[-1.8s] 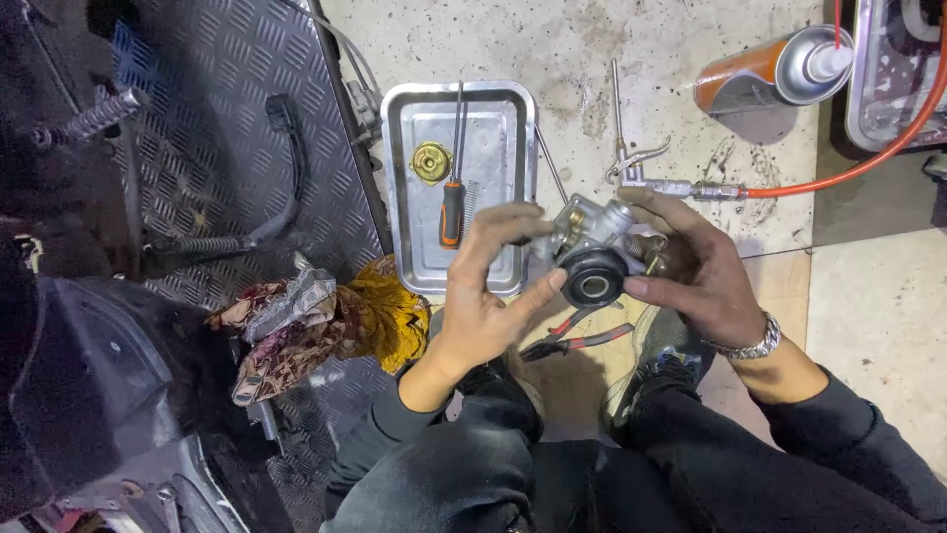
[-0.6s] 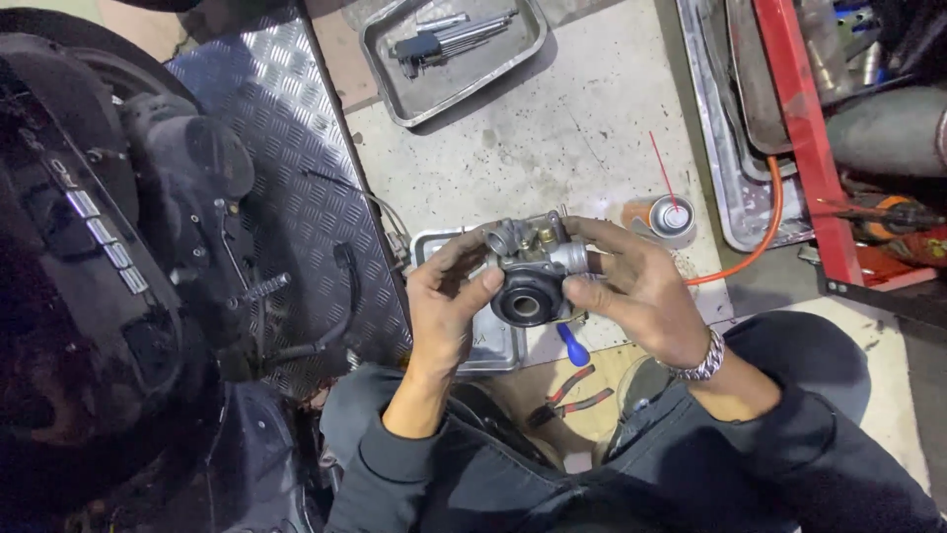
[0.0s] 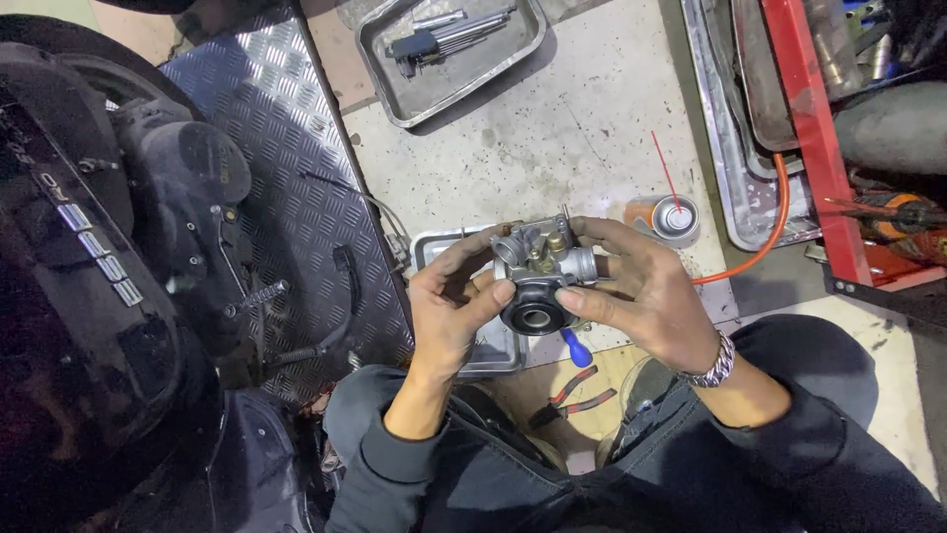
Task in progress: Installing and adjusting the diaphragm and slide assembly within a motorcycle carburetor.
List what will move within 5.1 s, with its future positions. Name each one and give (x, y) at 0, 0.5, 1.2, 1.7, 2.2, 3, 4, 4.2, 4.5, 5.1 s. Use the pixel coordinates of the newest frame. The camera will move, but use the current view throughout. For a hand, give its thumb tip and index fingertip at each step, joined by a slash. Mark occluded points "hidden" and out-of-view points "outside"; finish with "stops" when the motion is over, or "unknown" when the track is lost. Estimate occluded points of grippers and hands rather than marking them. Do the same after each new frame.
silver carburetor body: (542, 261) (543, 275) (539, 292) (540, 296) (535, 295) (513, 287) (530, 293) (536, 297) (537, 297) (530, 282)
black rubber diaphragm and slide: (536, 312) (532, 320) (538, 337) (542, 347) (540, 346) (523, 330) (535, 338) (540, 343) (537, 342) (518, 296)
left hand: (514, 287)/(493, 231) (506, 286)/(493, 245) (516, 300)/(500, 261) (519, 307)/(500, 266) (517, 308)/(496, 267) (499, 298)/(479, 258) (511, 306)/(491, 259) (518, 308)/(497, 265) (517, 306)/(498, 265) (491, 265)/(488, 243)
right hand: (570, 295)/(567, 234) (573, 311)/(578, 235) (573, 326)/(560, 300) (570, 340)/(557, 324) (567, 335)/(551, 320) (556, 331)/(525, 292) (565, 307)/(549, 285) (563, 314)/(556, 294) (562, 315)/(555, 295) (553, 302)/(547, 267)

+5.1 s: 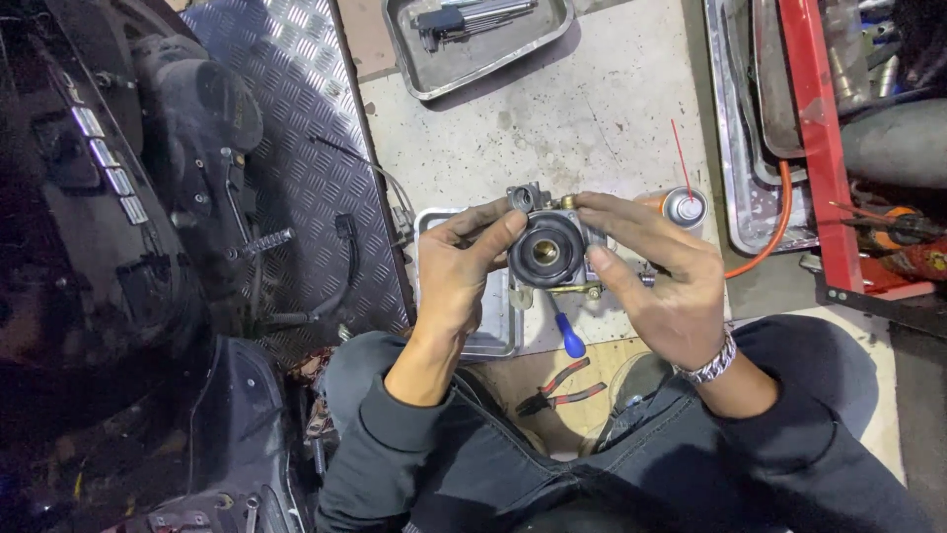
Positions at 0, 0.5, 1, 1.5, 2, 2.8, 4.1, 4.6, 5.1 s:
silver carburetor body: (559, 237) (551, 227) (550, 227) (566, 229) (574, 230) (572, 235) (564, 236) (575, 231) (580, 225)
black rubber diaphragm and slide: (546, 250) (544, 239) (541, 238) (552, 238) (541, 245) (535, 250) (537, 270) (534, 254) (538, 245)
left hand: (520, 218)/(514, 203) (518, 207)/(515, 196) (513, 208)/(510, 192) (518, 210)/(515, 194) (533, 279)/(528, 253) (540, 272)/(528, 253) (507, 263)/(498, 245) (534, 268)/(530, 244) (547, 273)/(538, 243)
right hand: (587, 251)/(583, 216) (574, 252)/(577, 223) (564, 270)/(573, 219) (565, 292)/(584, 160) (551, 292)/(571, 182) (547, 296)/(566, 188) (553, 316)/(574, 195) (542, 289)/(582, 186) (552, 283)/(590, 184)

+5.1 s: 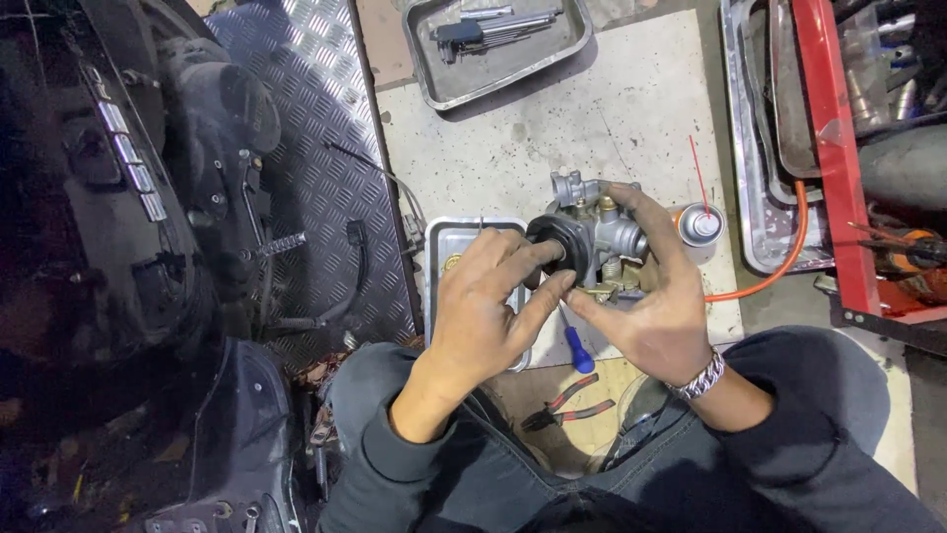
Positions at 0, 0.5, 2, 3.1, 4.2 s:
silver carburetor body: (601, 232) (617, 225) (618, 251) (617, 264) (611, 261)
black rubber diaphragm and slide: (559, 250) (566, 240) (568, 268) (567, 274) (560, 272)
left hand: (568, 279)/(558, 248) (570, 272)/(554, 248) (576, 303)/(558, 234) (573, 302)/(564, 239) (560, 291)/(554, 237)
right hand: (570, 290)/(612, 192) (577, 279)/(630, 178) (604, 305)/(615, 204) (608, 303)/(604, 208) (597, 301)/(604, 213)

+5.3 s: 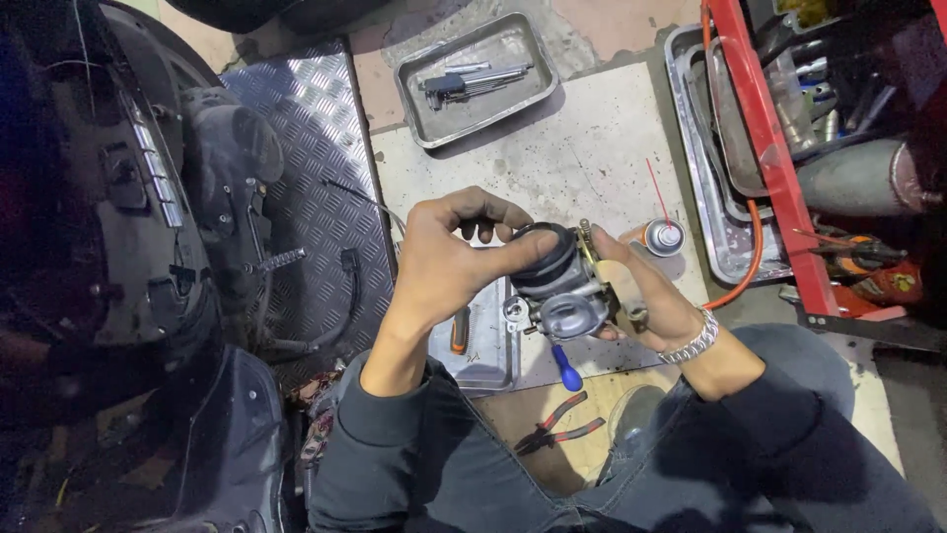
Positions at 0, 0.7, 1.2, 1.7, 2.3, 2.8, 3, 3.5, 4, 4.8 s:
silver carburetor body: (568, 293) (561, 299) (566, 275) (572, 273) (585, 252) (582, 250) (584, 250) (586, 234) stops
black rubber diaphragm and slide: (540, 255) (533, 261) (536, 275) (547, 275) (575, 245) (569, 244) (571, 248) (556, 241) (557, 246) (553, 248)
left hand: (553, 242)/(526, 224) (548, 270)/(525, 234) (555, 290)/(534, 241) (540, 285)/(526, 235) (537, 244)/(546, 214) (533, 239)/(536, 215) (537, 239)/(540, 218) (558, 266)/(554, 236) (564, 264)/(546, 249) (568, 270)/(548, 254)
right hand: (593, 225)/(571, 287) (585, 229)/(554, 275) (582, 257)/(547, 227) (585, 266)/(550, 222) (615, 244)/(583, 197) (625, 230)/(579, 189) (617, 239)/(575, 189) (610, 243)/(586, 183) (602, 244)/(585, 185) (588, 266)/(581, 197)

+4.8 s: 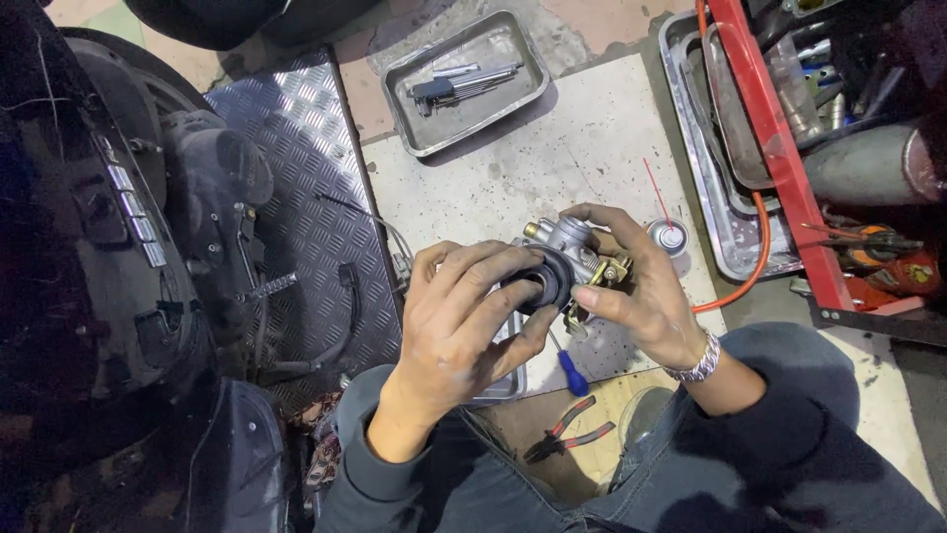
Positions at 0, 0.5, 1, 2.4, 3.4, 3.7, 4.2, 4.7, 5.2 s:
silver carburetor body: (577, 261) (577, 260) (563, 269) (544, 314) (540, 302) (542, 296) (532, 325) (532, 382) (528, 389)
black rubber diaphragm and slide: (539, 280) (543, 286) (543, 308) (524, 361) (526, 341) (523, 341) (510, 370) (511, 419) (521, 422)
left hand: (556, 301)/(534, 288) (565, 304)/(536, 293) (513, 272)/(510, 251) (537, 341)/(531, 314) (519, 291)/(518, 274) (517, 312)/(510, 287) (512, 352)/(506, 320) (515, 384)/(512, 370) (534, 461)/(493, 391)
right hand: (578, 292)/(570, 215) (585, 288)/(581, 221) (588, 303)/(563, 228) (556, 348)/(522, 273) (553, 324)/(538, 254) (555, 331)/(548, 246) (539, 353)/(534, 267) (541, 413)/(536, 337) (542, 419)/(551, 362)

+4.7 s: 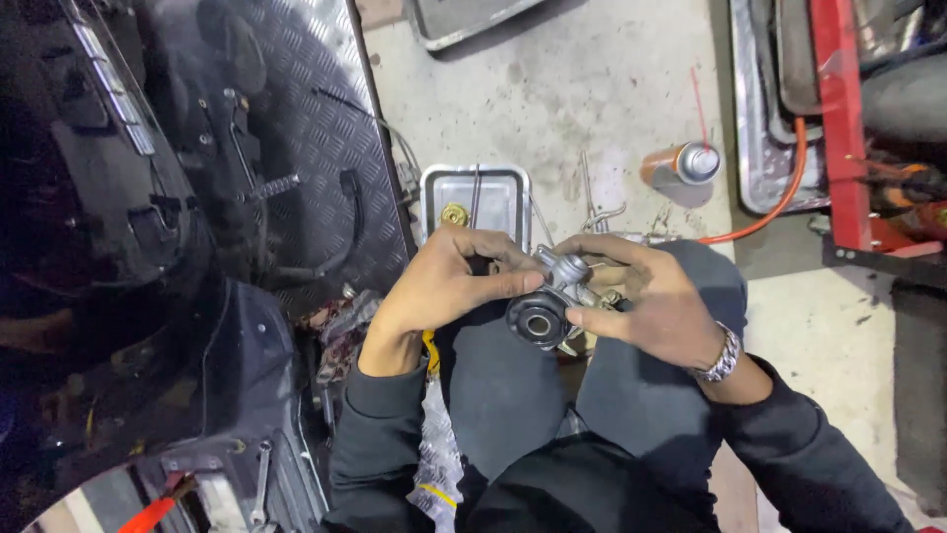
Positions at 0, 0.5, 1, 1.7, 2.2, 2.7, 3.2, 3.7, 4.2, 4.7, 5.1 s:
left hand: (551, 288)/(547, 274) (563, 360)/(527, 293) (562, 350)/(530, 307) (565, 338)/(550, 304) (564, 332)/(545, 302) (570, 334)/(551, 297) (517, 296)/(520, 289) (535, 305)/(528, 289) (535, 298)/(529, 290) (536, 301)/(530, 289) (517, 307)/(515, 294)
right hand: (566, 317)/(565, 245) (566, 324)/(576, 271) (566, 333)/(583, 278) (568, 337)/(575, 290) (573, 343)/(561, 317) (577, 335)/(567, 306) (584, 313)/(574, 296) (580, 327)/(575, 305) (576, 326)/(572, 307) (579, 325)/(563, 304) (584, 323)/(572, 298)

